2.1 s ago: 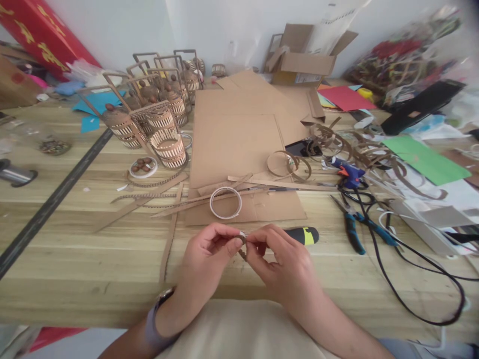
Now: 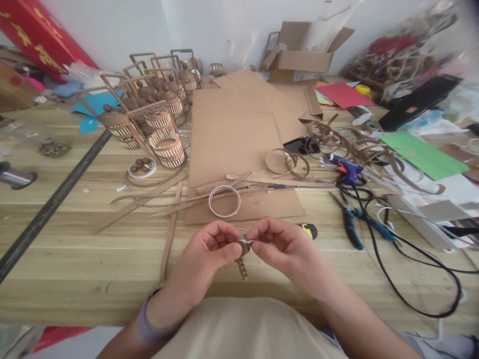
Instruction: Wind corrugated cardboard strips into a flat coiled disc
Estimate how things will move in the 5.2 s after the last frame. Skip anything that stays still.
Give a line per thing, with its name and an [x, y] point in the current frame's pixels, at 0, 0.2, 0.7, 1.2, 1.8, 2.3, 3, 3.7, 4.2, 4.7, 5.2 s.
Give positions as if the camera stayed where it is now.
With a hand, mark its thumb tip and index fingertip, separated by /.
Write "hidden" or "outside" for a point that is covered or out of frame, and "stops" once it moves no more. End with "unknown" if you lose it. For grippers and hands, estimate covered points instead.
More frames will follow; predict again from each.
coiled corrugated cardboard disc: [243, 247] [245, 249] [245, 250] [246, 254] [242, 248] [245, 250] [248, 258] [244, 256] [245, 258] [245, 257] [236, 247]
left hand: [246, 247]/[237, 240] [246, 247]/[244, 238] [246, 249]/[249, 243] [245, 253]/[252, 249] [247, 245]/[244, 236] [246, 247]/[247, 238] [250, 256]/[259, 254] [251, 257]/[247, 247] [251, 253]/[248, 246] [250, 254]/[246, 245] [242, 243]/[240, 235]
right hand: [251, 242]/[249, 244] [252, 242]/[251, 246] [251, 245]/[251, 247] [256, 248]/[253, 253] [271, 237]/[261, 244] [259, 238]/[251, 244] [262, 242]/[254, 255] [286, 218]/[278, 224] [284, 221]/[280, 235] [254, 242]/[252, 248] [249, 257]/[240, 255]

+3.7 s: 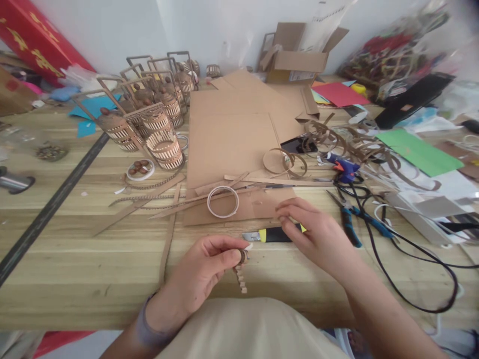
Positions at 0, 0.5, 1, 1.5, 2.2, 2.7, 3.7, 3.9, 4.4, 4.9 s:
coiled corrugated cardboard disc: [242, 256] [243, 257] [243, 257] [234, 247] [236, 246] [236, 243] [237, 246] [237, 247] [236, 243] [238, 250]
left hand: [249, 256]/[245, 247] [248, 253]/[246, 246] [247, 254]/[244, 245] [240, 243]/[238, 236] [241, 241]/[239, 233] [240, 239]/[236, 229] [239, 242]/[238, 234] [239, 243]/[238, 235] [237, 241]/[236, 231] [238, 246]/[243, 239]
right hand: [284, 217]/[276, 223] [281, 221]/[278, 234] [252, 242]/[250, 248] [247, 257]/[238, 255] [243, 238]/[245, 249] [249, 238]/[244, 248] [249, 243]/[248, 254] [251, 242]/[249, 254] [248, 243]/[243, 253] [253, 248]/[249, 260]

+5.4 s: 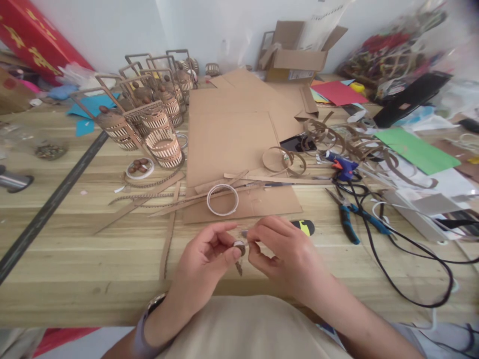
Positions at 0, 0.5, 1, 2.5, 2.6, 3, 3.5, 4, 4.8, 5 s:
coiled corrugated cardboard disc: [239, 249] [243, 258] [241, 249] [248, 260] [250, 263] [251, 262] [245, 242] [199, 218] [118, 189] [107, 193]
long corrugated cardboard strip: [141, 195] [141, 195] [141, 195] [141, 195] [141, 195] [141, 195] [141, 195] [141, 195] [94, 187] [52, 172]
flat brown cardboard strip: [169, 230] [169, 230] [169, 230] [169, 230] [169, 230] [169, 230] [169, 230] [169, 230] [159, 211] [145, 201]
small white tape backing scrap: [243, 235] [295, 208] [329, 216] stops
left hand: [243, 248]/[237, 226] [245, 255]/[236, 235] [246, 246]/[234, 235] [247, 257]/[219, 258] [248, 261]/[220, 264] [250, 259]/[223, 259] [244, 242]/[253, 239] [204, 215]/[202, 213] [127, 190]/[123, 185] [125, 195]/[111, 182]
right hand: [256, 238]/[252, 252] [308, 209]/[306, 212] [338, 208]/[332, 207] [261, 258]/[259, 268] [262, 256]/[262, 270] [251, 261]/[245, 252] [240, 245]/[243, 239] [243, 233]/[241, 221] [245, 233]/[240, 231] [248, 229]/[242, 225]

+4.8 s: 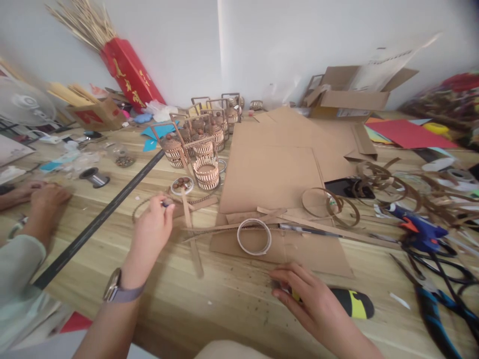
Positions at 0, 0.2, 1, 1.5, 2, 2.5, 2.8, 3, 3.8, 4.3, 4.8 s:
coiled corrugated cardboard disc: [165, 204] [161, 211] [227, 245] [235, 266] [264, 279] [265, 276] [269, 283] [271, 286] [272, 296] [273, 300] [278, 317]
long corrugated cardboard strip: [150, 199] [133, 190] [286, 269] [300, 311] [305, 320] [309, 314] [328, 321] [330, 328] [328, 316] [321, 302] [322, 302]
left hand: [171, 206]/[168, 201] [173, 215]/[166, 203] [231, 249]/[230, 242] [232, 264]/[246, 266] [258, 272]/[269, 282] [264, 268]/[270, 278] [268, 273]/[274, 284] [269, 276]/[278, 290] [279, 286]/[277, 304] [287, 302]/[286, 311] [282, 311]/[286, 323]
right hand: [276, 286]/[270, 281] [281, 284]/[274, 276] [326, 301]/[326, 337] [341, 327]/outside [295, 309]/[279, 276] [292, 305]/[282, 298] [287, 310]/[277, 261] [289, 300]/[275, 260] [279, 301]/[265, 276] [280, 304]/[270, 282] [289, 317]/[279, 303]

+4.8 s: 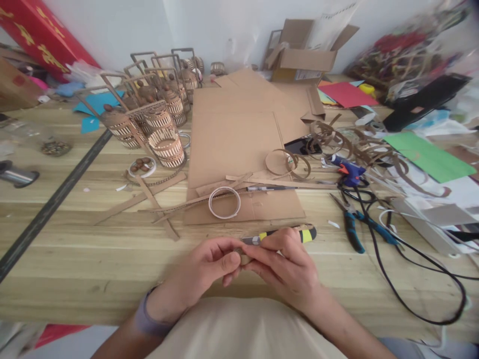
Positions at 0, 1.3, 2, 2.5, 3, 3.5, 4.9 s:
coiled corrugated cardboard disc: [244, 258] [240, 251] [245, 248] [241, 260] [233, 240] [239, 238] [236, 237]
long corrugated cardboard strip: [277, 235] [278, 230] [281, 227] [270, 231] [272, 208] [294, 277] [285, 275]
thin white tape roll: [225, 202] [225, 202] [225, 202] [225, 202] [225, 202] [225, 202] [233, 210]
left hand: [246, 252]/[252, 261] [251, 259]/[248, 251] [253, 260]/[248, 245] [250, 273]/[254, 264] [242, 245]/[244, 233] [245, 243]/[250, 231] [239, 241]/[246, 233]
right hand: [252, 256]/[244, 248] [261, 259]/[243, 250] [264, 256]/[248, 250] [261, 264]/[246, 260] [258, 258]/[249, 255] [249, 242]/[242, 236] [250, 215]/[250, 199]

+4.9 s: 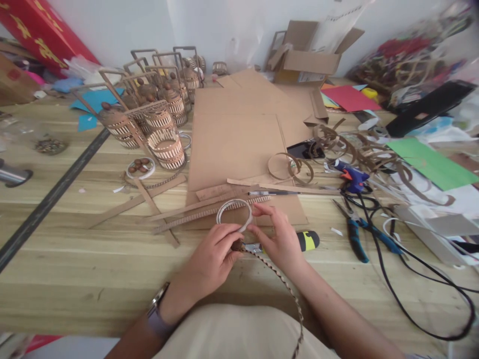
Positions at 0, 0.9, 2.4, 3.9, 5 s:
long corrugated cardboard strip: [289, 287] [289, 285] [304, 291] [285, 291] [293, 295]
thin white tape roll: [234, 216] [228, 212] [236, 211] [221, 220] [221, 220]
left hand: [241, 249]/[247, 240] [238, 242]/[243, 233] [247, 248]/[251, 235] [243, 244]/[246, 226] [240, 240]/[237, 232]
right hand: [252, 222]/[252, 205] [254, 225]/[243, 223] [259, 220]/[254, 222] [245, 237]/[244, 214] [257, 240]/[255, 218]

